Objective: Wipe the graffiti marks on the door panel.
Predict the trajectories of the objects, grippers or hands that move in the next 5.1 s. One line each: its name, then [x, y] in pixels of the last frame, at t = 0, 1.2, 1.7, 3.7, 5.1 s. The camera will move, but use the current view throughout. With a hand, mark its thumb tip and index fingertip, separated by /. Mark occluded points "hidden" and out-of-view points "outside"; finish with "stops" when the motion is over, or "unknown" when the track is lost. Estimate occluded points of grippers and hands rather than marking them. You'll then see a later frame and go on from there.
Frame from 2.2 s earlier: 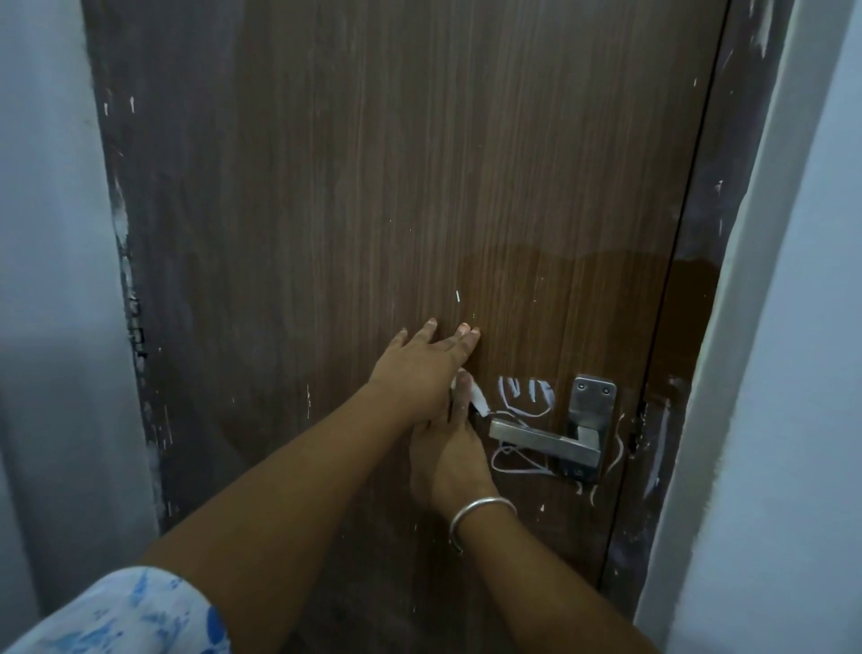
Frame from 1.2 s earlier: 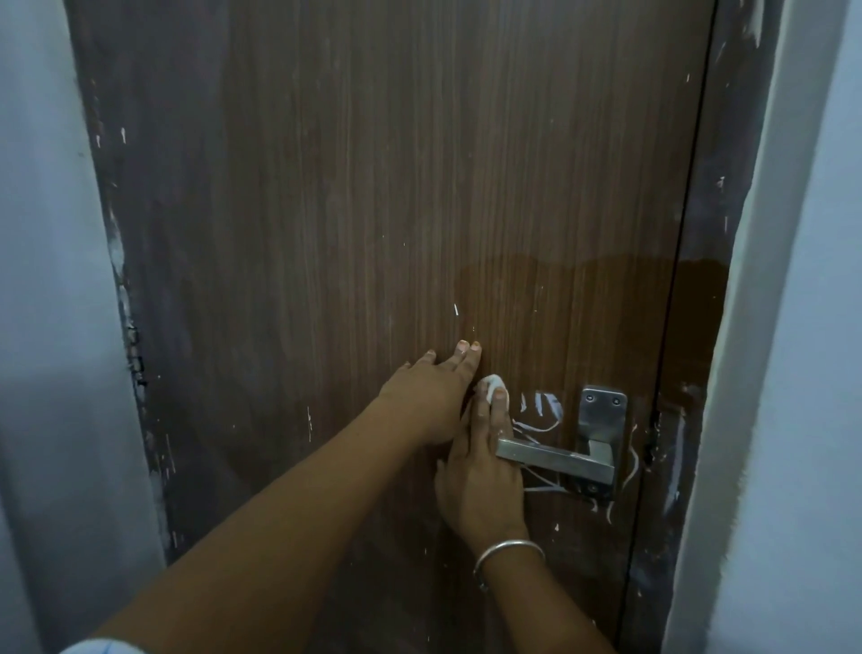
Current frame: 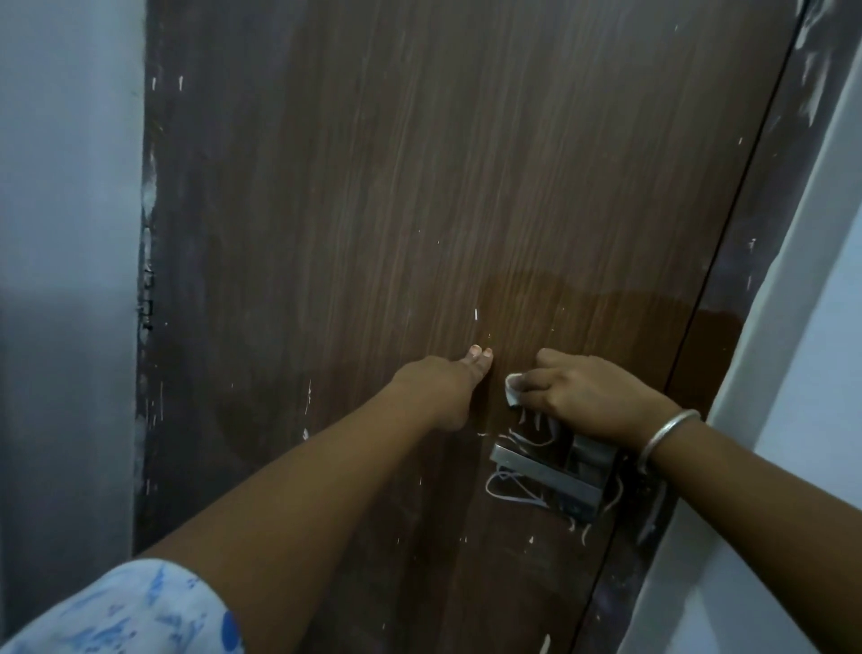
small white wipe: [513, 390] [542, 420] [535, 437] [676, 450] [629, 548]
left hand: [450, 404]/[491, 342] [459, 408]/[487, 347] [459, 415]/[488, 350] [543, 458]/[548, 454] [548, 451]/[548, 454]
right hand: [536, 401]/[503, 387] [545, 416]/[545, 419] [533, 423]/[539, 428] [625, 475]/[663, 439] [559, 604]/[619, 549]

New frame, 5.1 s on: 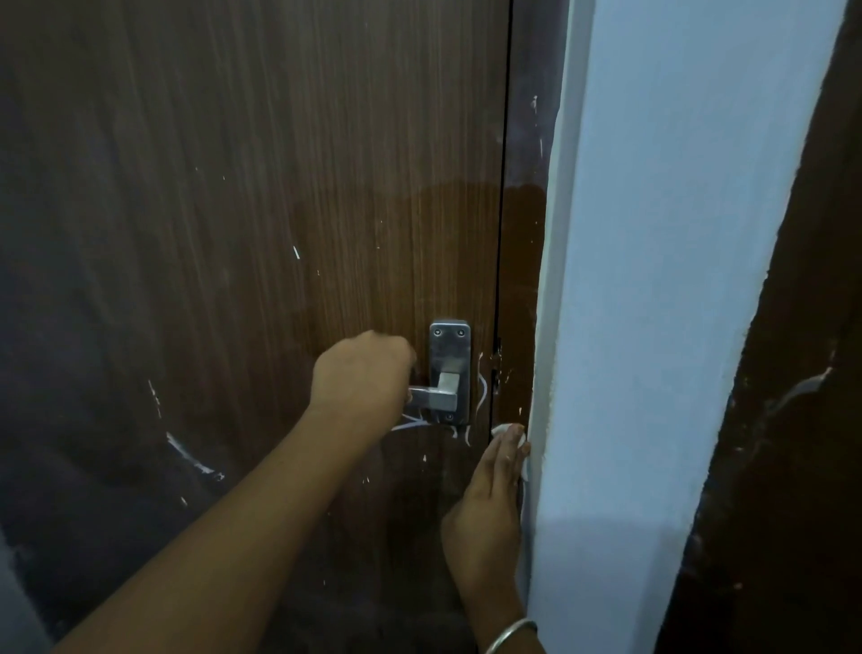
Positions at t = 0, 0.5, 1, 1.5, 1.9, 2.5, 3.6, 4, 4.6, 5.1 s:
small white wipe: [509, 433] [499, 434] [488, 436] [487, 426] [483, 349] [480, 317] [412, 352] [408, 355] [398, 351] [400, 352]

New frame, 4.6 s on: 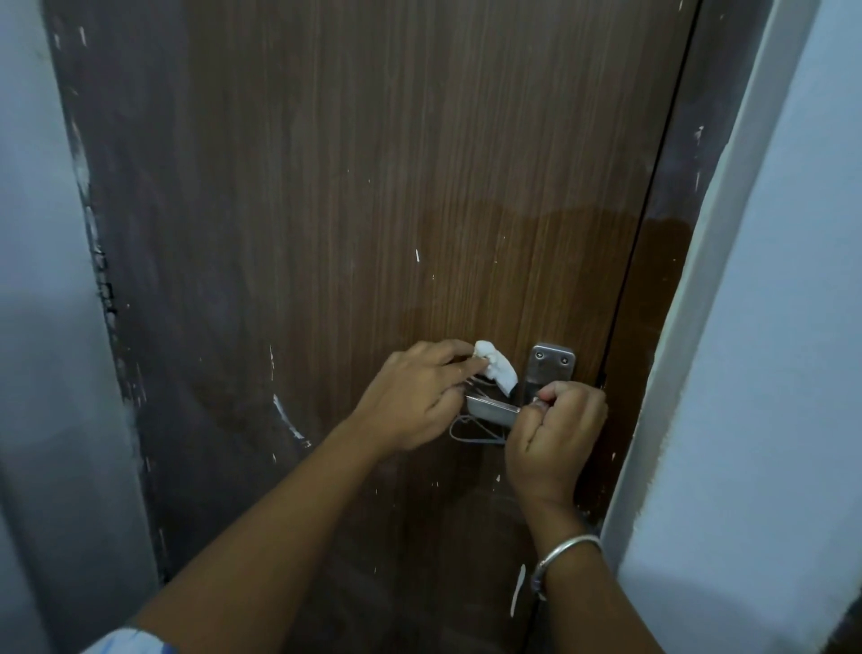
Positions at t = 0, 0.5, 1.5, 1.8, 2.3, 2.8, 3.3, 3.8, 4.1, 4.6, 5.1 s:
small white wipe: [496, 367] [495, 368] [505, 380] [500, 376] [506, 379] [481, 368] [446, 357] [439, 359] [421, 357] [427, 377] [456, 381]
left hand: [460, 381]/[488, 351] [416, 374]/[478, 349] [526, 447]/[501, 377] [526, 445]/[494, 375] [505, 442]/[501, 378] [481, 436]/[475, 367] [451, 427]/[441, 358] [445, 430]/[435, 358] [433, 428]/[418, 356] [443, 452]/[428, 375] [465, 461]/[455, 387]
right hand: [546, 401]/[538, 396] [545, 401]/[538, 398] [543, 401]/[540, 398] [542, 404]/[538, 398] [539, 400]/[534, 396] [537, 399]/[532, 394] [530, 396]/[519, 395] [531, 397]/[519, 398] [532, 397]/[518, 399] [543, 399]/[522, 390] [547, 404]/[529, 397]

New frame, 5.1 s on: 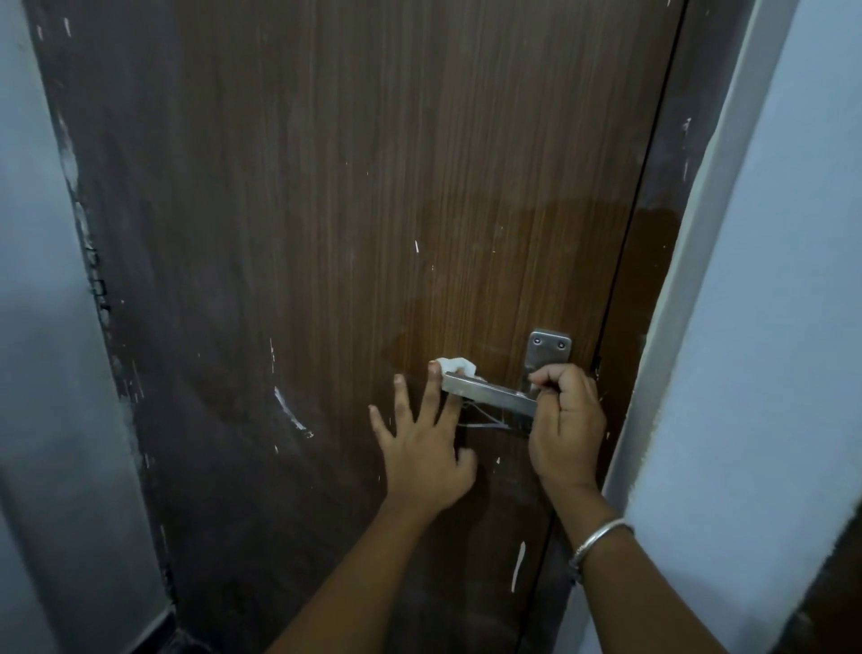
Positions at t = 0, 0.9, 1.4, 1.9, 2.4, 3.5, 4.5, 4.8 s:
small white wipe: [457, 368] [484, 371] [502, 381] [465, 374] [423, 373] [433, 385] [479, 402] [492, 404]
left hand: [467, 445]/[456, 375] [500, 458]/[489, 384] [512, 472]/[500, 402] [460, 469]/[464, 392] [434, 458]/[428, 375] [448, 470]/[430, 384] [496, 481]/[481, 400] [495, 486]/[486, 404]

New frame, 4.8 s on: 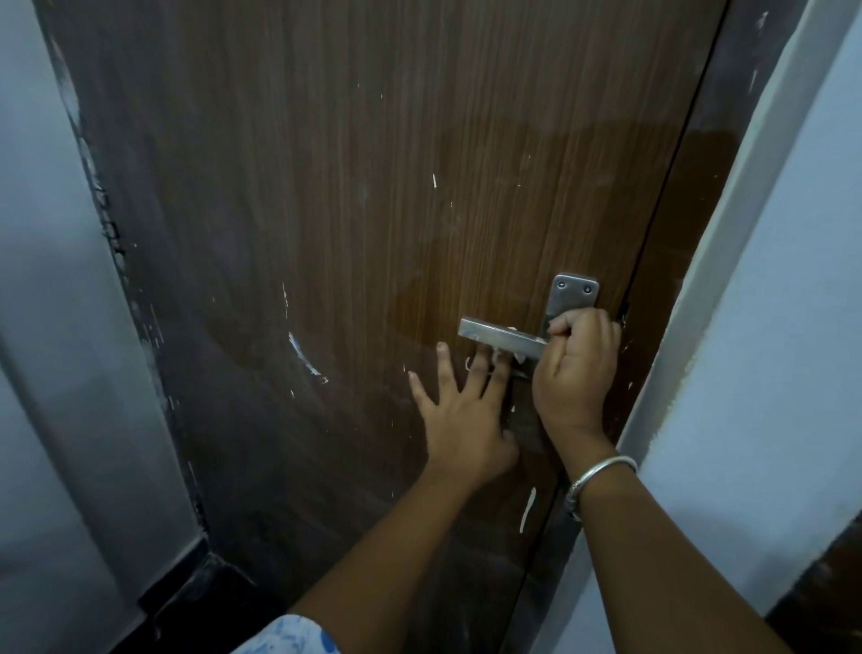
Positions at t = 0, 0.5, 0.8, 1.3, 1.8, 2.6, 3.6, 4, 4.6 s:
small white wipe: [509, 351] [467, 346] [438, 341] [409, 336] [467, 355] [522, 379] [530, 382] [537, 391] [509, 399]
left hand: [509, 432]/[503, 350] [469, 422]/[464, 344] [439, 408]/[431, 339] [431, 405]/[408, 335] [484, 431]/[460, 358] [548, 465]/[530, 390] [489, 428]/[513, 372] [486, 430]/[499, 372] [484, 430]/[494, 374]
right hand: [567, 329]/[550, 333] [568, 332]/[550, 333] [564, 331]/[549, 333] [566, 331]/[550, 333] [566, 330]/[550, 332] [567, 330]/[551, 332] [485, 436]/[497, 389] [501, 439]/[511, 390] [474, 460]/[487, 399]

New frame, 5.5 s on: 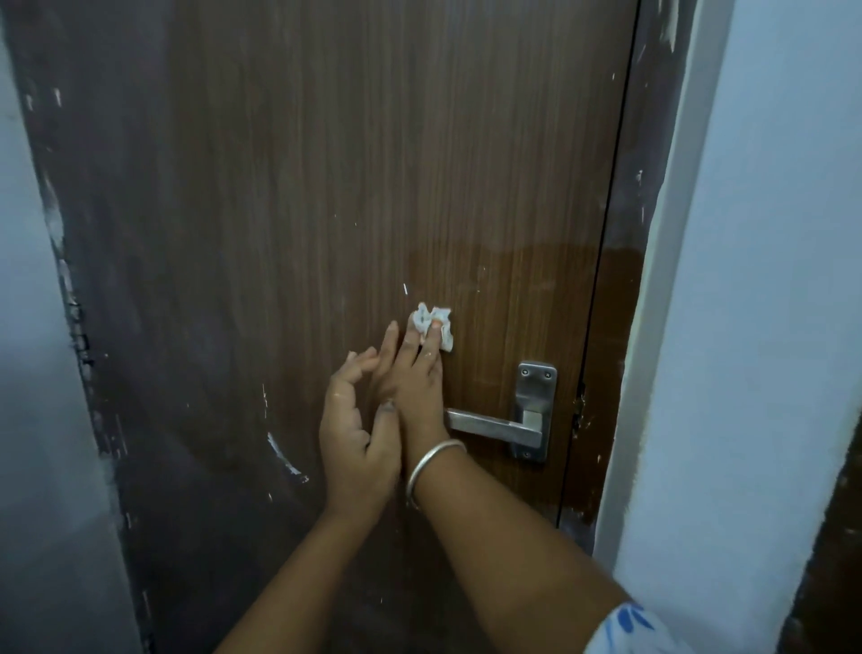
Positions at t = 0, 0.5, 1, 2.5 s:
small white wipe: [432, 325] [544, 303] [544, 332] hidden
left hand: [388, 403]/[381, 356] [450, 396]/[459, 356] [477, 418]/[484, 362] unknown
right hand: [388, 367]/[399, 317] [502, 367]/[511, 306] [526, 362]/[518, 353] unknown

